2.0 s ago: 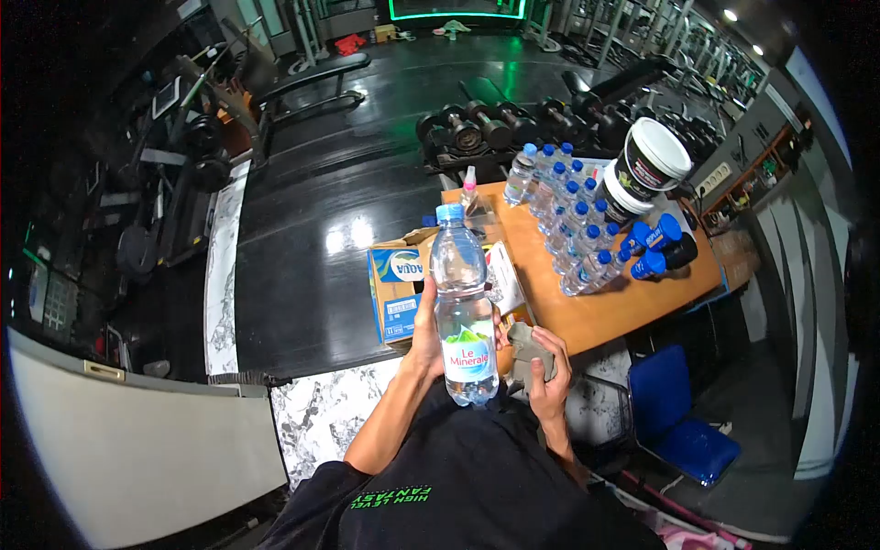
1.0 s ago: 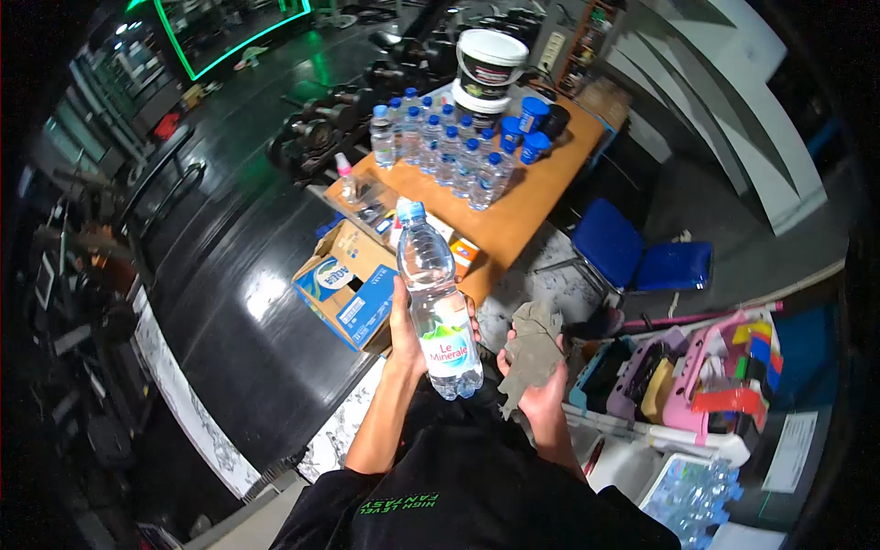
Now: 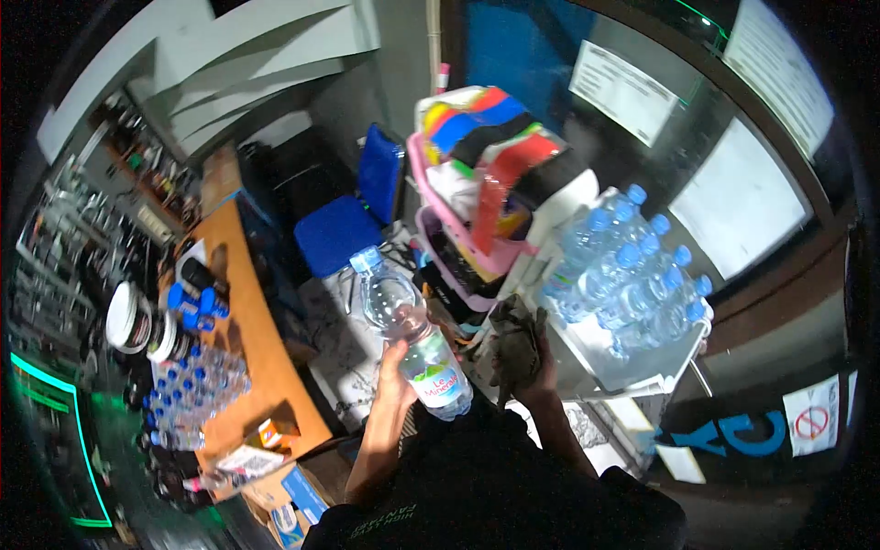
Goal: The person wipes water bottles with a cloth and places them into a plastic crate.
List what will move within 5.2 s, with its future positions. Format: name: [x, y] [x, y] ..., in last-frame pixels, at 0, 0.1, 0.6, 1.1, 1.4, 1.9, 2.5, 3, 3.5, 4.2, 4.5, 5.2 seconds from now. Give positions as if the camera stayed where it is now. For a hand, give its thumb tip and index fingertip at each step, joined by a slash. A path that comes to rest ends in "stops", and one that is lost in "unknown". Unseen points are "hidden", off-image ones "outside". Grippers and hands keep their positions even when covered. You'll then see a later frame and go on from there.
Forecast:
Le Minerale water bottle: [413, 337] [452, 318] [637, 326] [655, 304] [655, 304] [655, 304] hidden hidden hidden hidden hidden hidden
Le Minerale water bottle: [179, 440] [179, 440] [179, 440] [179, 440] [179, 440] [179, 440] [179, 440] [179, 440] [179, 440] [176, 440] [173, 440] [155, 448]
grey cloth: [513, 346] [538, 345] [614, 389] [609, 367] [613, 361] [627, 361] [492, 361] [331, 440] [236, 434] [184, 415] [187, 413] [191, 396]
left hand: [394, 339]/[424, 311] [444, 327]/[466, 296] [629, 354]/[643, 297] [623, 348]/[634, 291] [622, 340]/[640, 303] [591, 320]/[597, 287] [361, 380]/[358, 367] [268, 481]/[264, 473] [215, 485]/[215, 480] [185, 437]/[178, 451] [177, 429]/[171, 437] [163, 437]/[154, 444]
right hand: [547, 324]/[509, 317] [572, 329]/[539, 319] [638, 381]/[631, 359] [627, 355]/[617, 347] [630, 350]/[629, 337] [634, 358]/[648, 345] [496, 364]/[493, 343] [325, 429]/[319, 423] [226, 420]/[224, 425] [174, 405]/[179, 416] [177, 402]/[184, 415] [190, 374]/[183, 396]

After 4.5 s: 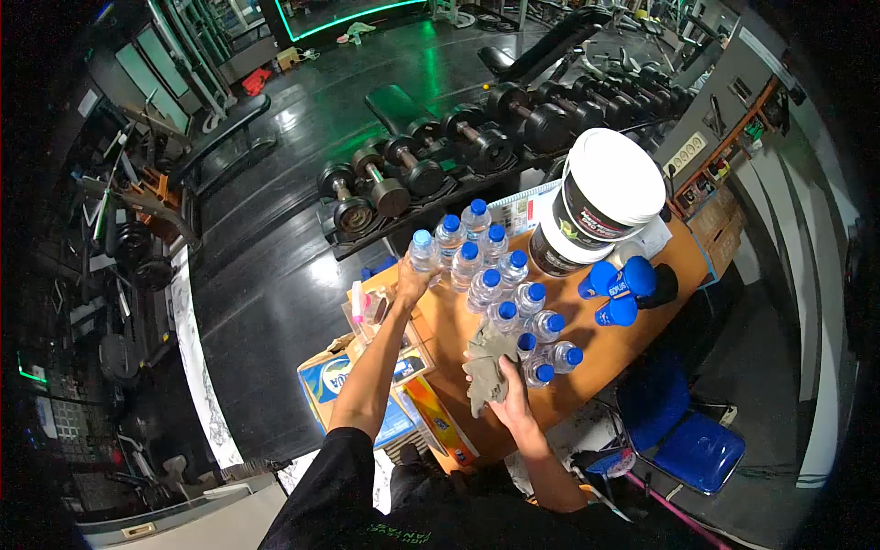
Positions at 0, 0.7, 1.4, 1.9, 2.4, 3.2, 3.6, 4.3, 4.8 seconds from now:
Le Minerale water bottle: [424, 256] [418, 352] outside outside outside outside outside outside outside
grey cloth: [487, 364] [526, 449] outside outside outside outside outside outside outside
left hand: [444, 265]/[427, 243] [445, 379]/[423, 333] outside outside outside outside outside outside outside
right hand: [504, 353]/[479, 343] [560, 456]/[524, 428] outside outside outside outside outside/[437, 545] outside outside/[346, 539]

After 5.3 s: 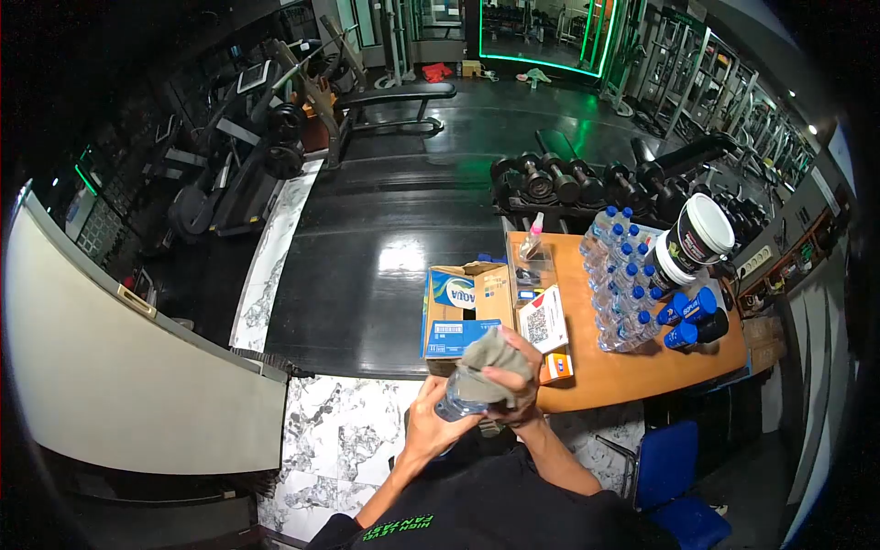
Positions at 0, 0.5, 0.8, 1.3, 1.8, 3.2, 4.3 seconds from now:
Le Minerale water bottle: [461, 395] [468, 396] [474, 398] [472, 398] [485, 400] [505, 379] [485, 389]
grey cloth: [492, 368] [491, 363] [494, 352] [503, 362] [515, 360] [558, 335] [507, 398]
left hand: [481, 410]/[463, 381] [482, 408]/[463, 376] [471, 414]/[460, 377] [467, 412]/[457, 375] [482, 413]/[474, 374] [511, 400]/[501, 365] [461, 357]/[492, 369]
right hand: [472, 395]/[479, 358] [492, 384]/[501, 353] [499, 345]/[499, 338] [506, 366]/[505, 349] [518, 361]/[516, 348] [554, 347]/[554, 327] [517, 414]/[501, 387]

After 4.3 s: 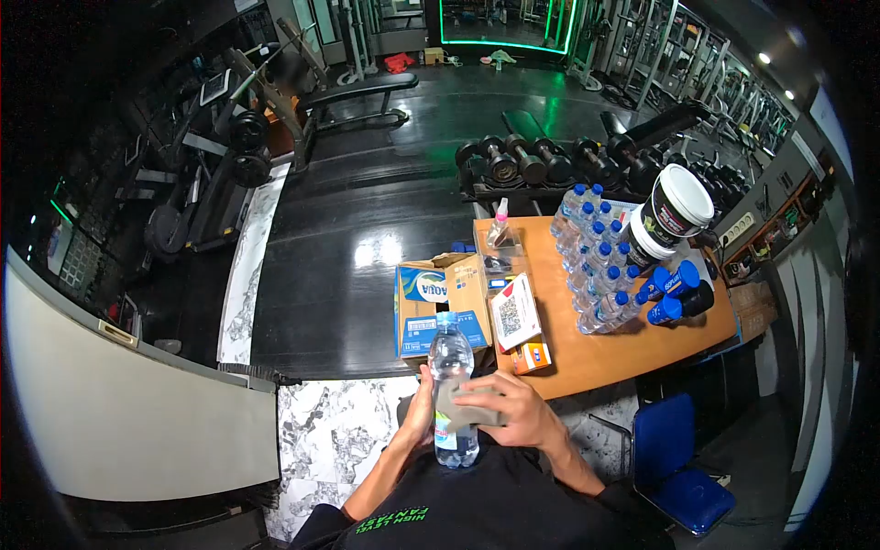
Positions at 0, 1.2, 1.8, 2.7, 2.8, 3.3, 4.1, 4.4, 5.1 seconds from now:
Le Minerale water bottle: [452, 392] [464, 452] [475, 467] [508, 415] [498, 404] [486, 391] [451, 405] [466, 422] [482, 431]
grey cloth: [469, 404] [489, 413] [517, 463] [533, 400] [523, 417] [501, 383] [478, 403] [455, 370] [473, 373]
left hand: [423, 362]/[459, 369] [433, 425]/[466, 423] [452, 446]/[479, 447] [478, 385]/[509, 381] [465, 378]/[502, 376] [446, 360]/[491, 359] [411, 377]/[459, 371] [431, 380]/[463, 375] [453, 391]/[482, 390]
right hand: [482, 419]/[460, 394] [481, 436]/[488, 404] [497, 485]/[500, 461] [524, 417]/[523, 394] [523, 425]/[519, 404] [498, 401]/[489, 377] [480, 414]/[468, 384] [461, 395]/[451, 361] [474, 399]/[478, 352]

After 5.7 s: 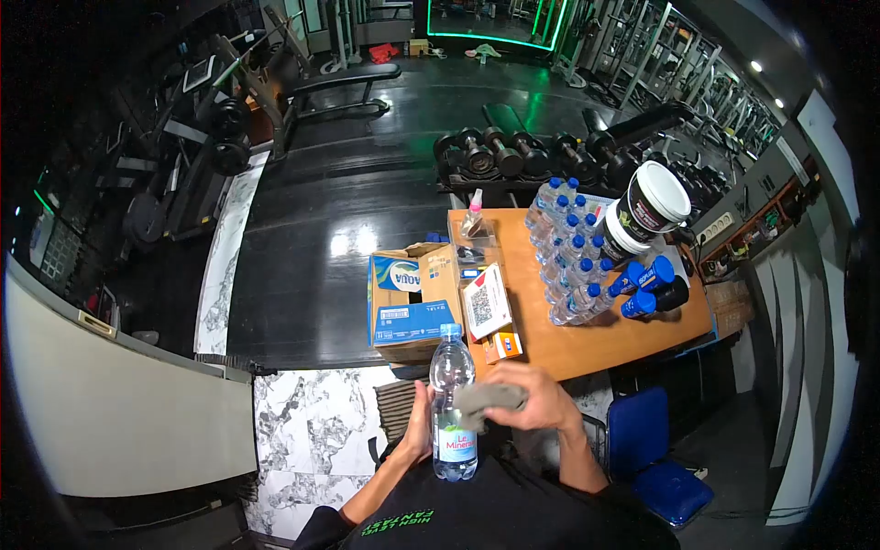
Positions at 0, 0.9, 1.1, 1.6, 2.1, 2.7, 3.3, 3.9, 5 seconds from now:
Le Minerale water bottle: [454, 404] [459, 411] [448, 396] [457, 402] [456, 406] [452, 410] [439, 401] [428, 336] [425, 336]
grey cloth: [488, 403] [454, 356] [459, 393] [466, 373] [460, 367] [450, 384] [512, 373] [430, 387] [438, 351]
left hand: [413, 377]/[455, 375] [437, 379]/[456, 372] [422, 372]/[453, 369] [425, 369]/[459, 368] [426, 373]/[456, 373] [428, 382]/[455, 378] [424, 403]/[449, 391] [400, 355]/[433, 343] [389, 339]/[421, 328]
right hand: [488, 413]/[478, 382] [460, 378]/[454, 345] [468, 409]/[447, 379] [469, 401]/[451, 367] [465, 390]/[453, 358] [457, 404]/[440, 376] [553, 359]/[522, 332] [449, 402]/[426, 370] [442, 381]/[439, 333]

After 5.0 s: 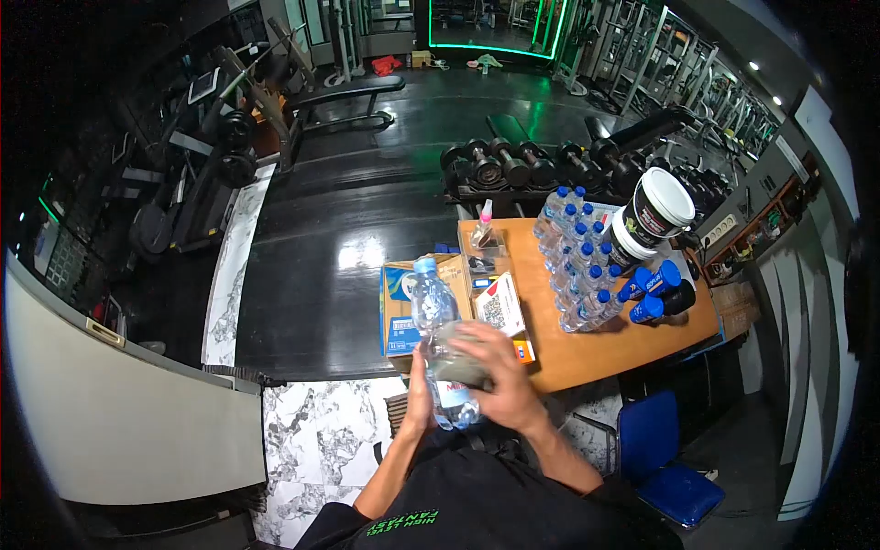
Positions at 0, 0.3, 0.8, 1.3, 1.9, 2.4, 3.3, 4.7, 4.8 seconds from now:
Le Minerale water bottle: [443, 344] [429, 335] [418, 339] [409, 334] [414, 346] [440, 354] [429, 363] [437, 351] [458, 355]
grey cloth: [461, 357] [442, 359] [483, 395] [458, 408] [478, 407] [455, 361] [450, 411] [506, 391] [513, 356]
left hand: [409, 347]/[439, 337] [408, 351]/[425, 335] [395, 344]/[422, 332] [376, 342]/[414, 330] [390, 353]/[414, 337] [413, 359]/[427, 342] [402, 360]/[437, 356] [413, 349]/[451, 344] [429, 352]/[459, 344]
right hand: [464, 387]/[462, 339] [428, 373]/[441, 326] [476, 394]/[473, 372] [451, 419]/[443, 393] [465, 403]/[454, 373] [448, 370]/[458, 334] [452, 424]/[436, 399] [496, 402]/[509, 370] [492, 375]/[506, 340]

